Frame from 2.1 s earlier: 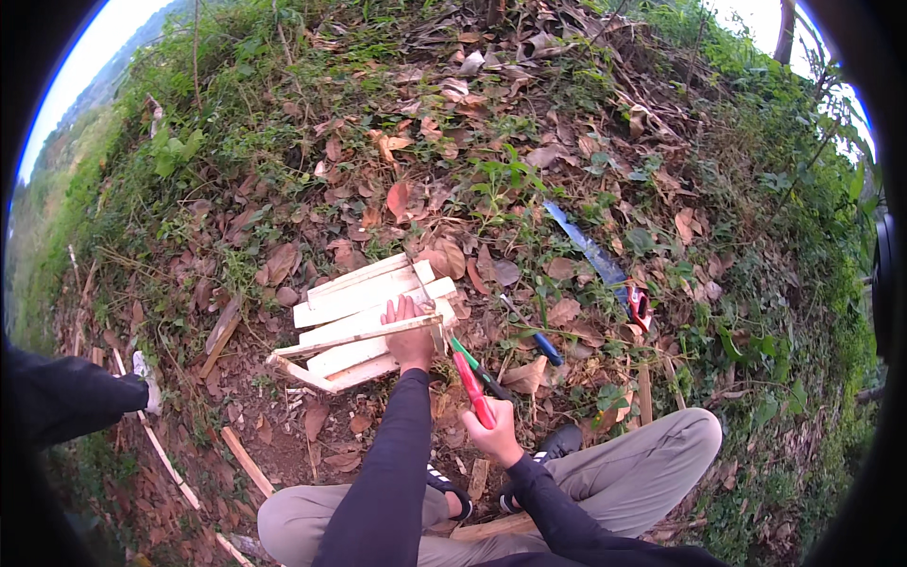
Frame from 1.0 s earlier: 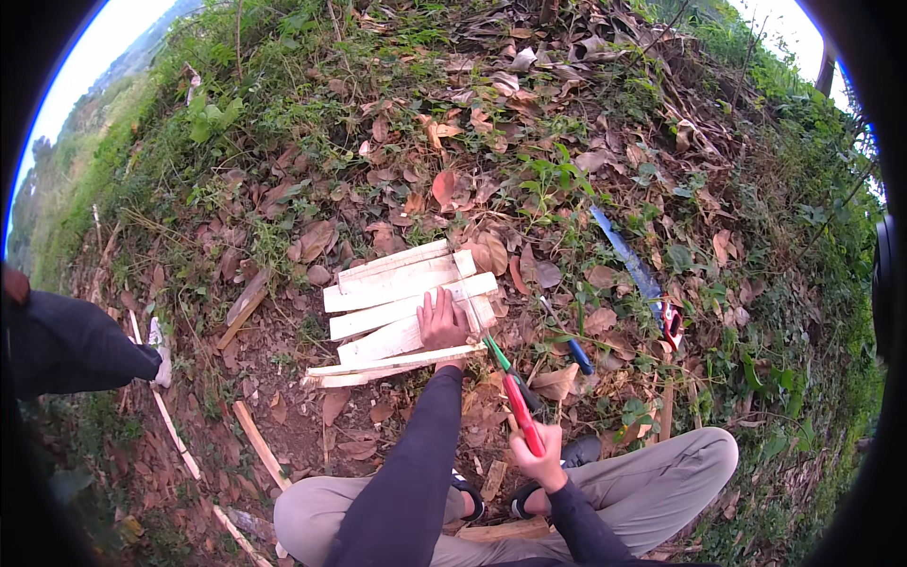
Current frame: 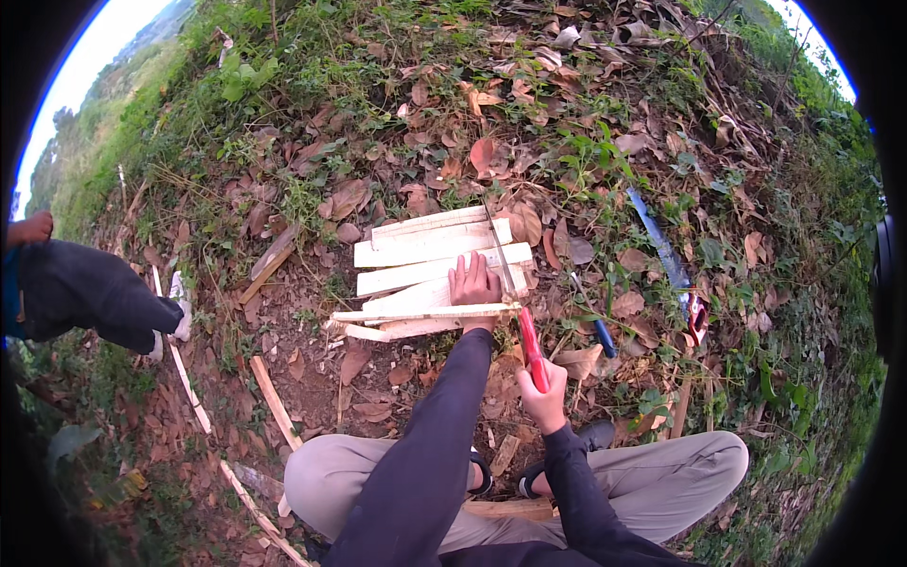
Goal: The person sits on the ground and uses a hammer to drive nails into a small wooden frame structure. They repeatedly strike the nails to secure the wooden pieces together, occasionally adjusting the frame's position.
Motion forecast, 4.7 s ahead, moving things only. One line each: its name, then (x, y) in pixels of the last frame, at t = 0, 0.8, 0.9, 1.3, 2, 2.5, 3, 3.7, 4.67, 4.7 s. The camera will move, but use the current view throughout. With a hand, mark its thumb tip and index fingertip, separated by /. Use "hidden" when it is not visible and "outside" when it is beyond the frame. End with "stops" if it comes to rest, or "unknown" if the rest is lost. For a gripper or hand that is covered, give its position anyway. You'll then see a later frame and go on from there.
red-handled hand saw with dark blade: (522, 308) (514, 294) (525, 346) (528, 357) (516, 331) (519, 364) (536, 373) (516, 334) (531, 373) (529, 351)
right hand: (523, 381)/(533, 393) (522, 367)/(531, 379) (527, 400)/(536, 411) (528, 410)/(537, 422) (521, 399)/(532, 409) (526, 419)/(536, 431) (532, 429)/(541, 441) (521, 395)/(531, 408) (530, 434)/(539, 447) (529, 410)/(537, 423)

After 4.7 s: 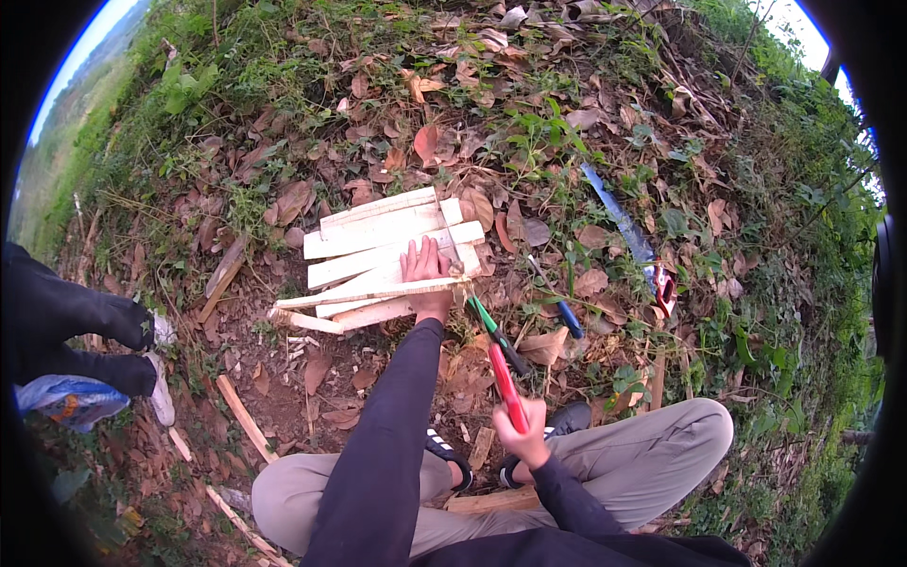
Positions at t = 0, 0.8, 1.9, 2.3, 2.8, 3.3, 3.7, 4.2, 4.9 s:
red-handled hand saw with dark blade: (490, 342) (497, 360) (478, 323) (484, 335) (484, 340) (476, 336) (473, 278) (479, 288) (481, 280)
right hand: (497, 402)/(508, 415) (502, 421)/(511, 431) (485, 391)/(495, 402) (490, 404)/(497, 415) (486, 407)/(496, 418) (481, 402)/(491, 413) (478, 344)/(489, 357) (480, 359)/(491, 372) (479, 344)/(491, 359)

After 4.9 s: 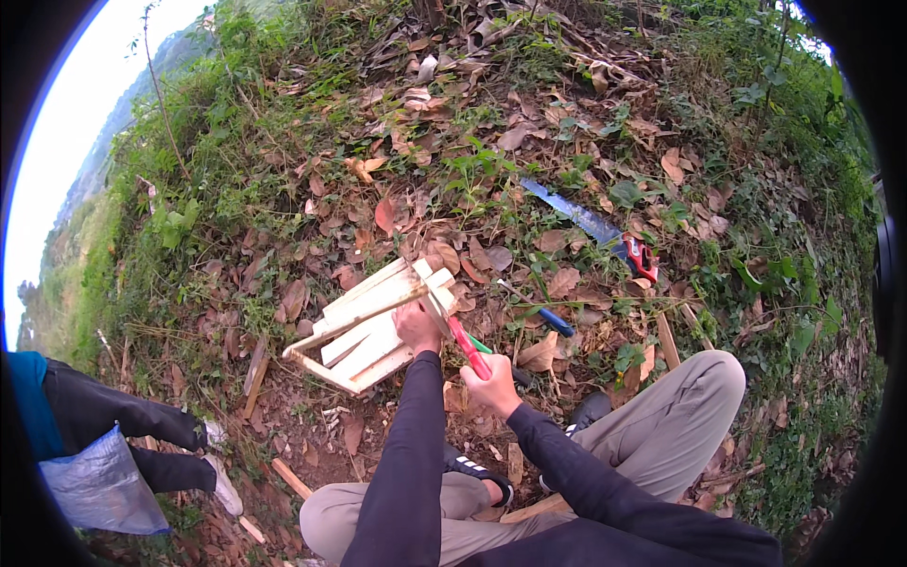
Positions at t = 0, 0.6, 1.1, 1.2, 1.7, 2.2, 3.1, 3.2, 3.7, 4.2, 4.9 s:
red-handled hand saw with dark blade: (449, 318) (441, 314) (455, 322) (440, 314) (481, 326) (535, 314) (543, 310) (543, 311) (538, 314) (515, 328) (469, 348)
slatted wooden frame structure: (371, 323) (376, 320) (379, 325) (366, 328) (371, 327) (367, 327) (347, 311) (351, 318) (365, 320) (352, 302) (357, 304)
left hand: (420, 307)/(415, 300) (421, 310)/(415, 300) (417, 312)/(410, 307) (405, 313)/(396, 303) (416, 321)/(410, 309) (385, 361)/(382, 329) (340, 335)/(334, 316) (352, 341)/(346, 322) (362, 345)/(354, 322) (357, 333)/(342, 318) (387, 317)/(377, 302)
right hand: (466, 370)/(481, 380) (459, 367)/(473, 375) (473, 381)/(486, 388) (463, 372)/(476, 378) (509, 387)/(513, 387) (558, 389)/(566, 395) (563, 388)/(570, 393) (564, 385)/(570, 393) (557, 386)/(564, 392) (535, 395)/(548, 403) (499, 408)/(511, 418)

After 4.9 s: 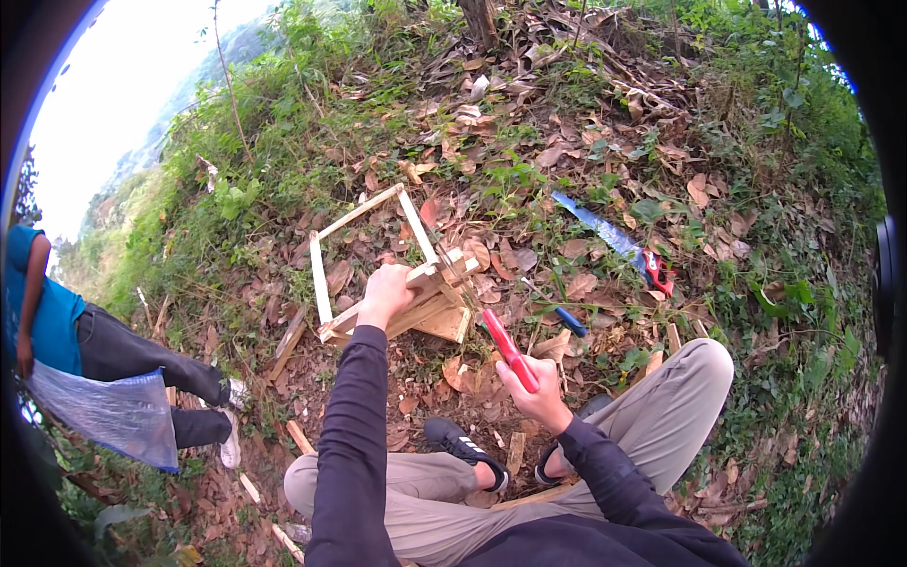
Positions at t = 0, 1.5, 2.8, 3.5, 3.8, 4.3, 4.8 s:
red-handled hand saw with dark blade: (483, 310) (477, 320) (458, 297) (446, 281) (452, 293) (450, 289) (469, 286)
right hand: (502, 367)/(512, 381) (489, 376)/(502, 394) (481, 351)/(498, 363) (472, 343)/(488, 354) (472, 350)/(487, 359) (476, 349)/(492, 357) (482, 344)/(494, 353)

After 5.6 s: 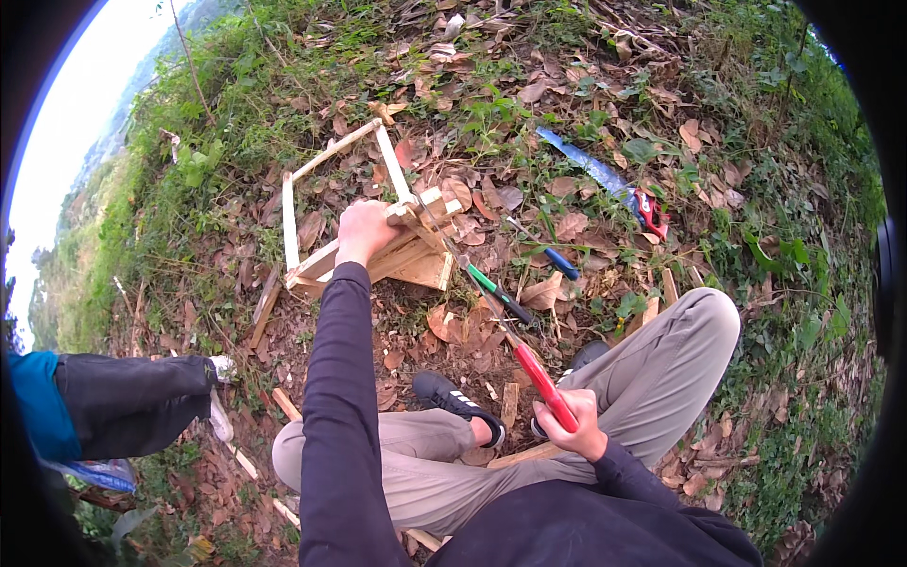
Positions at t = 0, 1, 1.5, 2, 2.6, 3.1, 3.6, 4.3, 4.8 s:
red-handled hand saw with dark blade: (510, 336) (488, 317) (440, 191) hidden (583, 168) (574, 185) (583, 196) (596, 229) (588, 227)
slatted wooden frame structure: (368, 220) (365, 232) (361, 240) (371, 238) (366, 229) (359, 225) (378, 231) (379, 234) (369, 235)
left hand: (403, 228)/(386, 217) (406, 238)/(400, 229) (413, 247)/(411, 245) (422, 250)/(420, 245) (412, 242)/(403, 231) (397, 238)/(384, 219) (400, 223)/(383, 213) (375, 226)/(362, 216) (399, 235)/(384, 224)
right hand: (537, 407)/(544, 410) (546, 409)/(558, 391) (503, 28)/(533, 128) unknown

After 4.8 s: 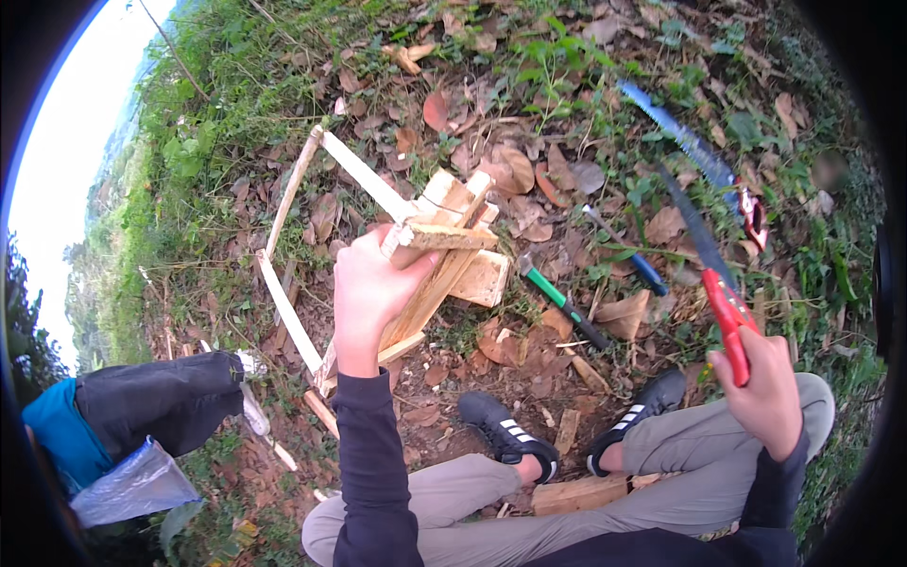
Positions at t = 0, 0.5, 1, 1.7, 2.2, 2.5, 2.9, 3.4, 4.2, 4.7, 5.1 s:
red-handled hand saw with dark blade: (713, 269) (686, 304) (562, 354) (552, 355) (546, 382) (556, 402) (530, 413) (558, 406) (553, 369) (539, 369) (526, 366)
slatted wooden frame structure: (390, 255) (397, 239) (402, 241) (404, 244) (391, 251) (405, 240) (396, 260) (361, 229) (397, 223) (386, 236) (393, 229)
left hand: (434, 255)/(411, 233) (462, 256)/(437, 243) (445, 252)/(428, 244) (450, 254)/(425, 245) (440, 252)/(413, 241) (440, 255)/(414, 239) (433, 268)/(407, 253) (413, 241)/(386, 229) (437, 235)/(424, 221) (444, 239)/(417, 225) (449, 245)/(418, 234)
right hand: (718, 357)/(738, 356) (689, 396)/(684, 403) (581, 441)/(583, 440) (570, 446)/(574, 443) (565, 465)/(567, 457) (580, 476)/(582, 469) (555, 495)/(560, 488) (576, 492)/(581, 486) (565, 463)/(574, 467) (566, 458)/(578, 461) (540, 465)/(556, 470)

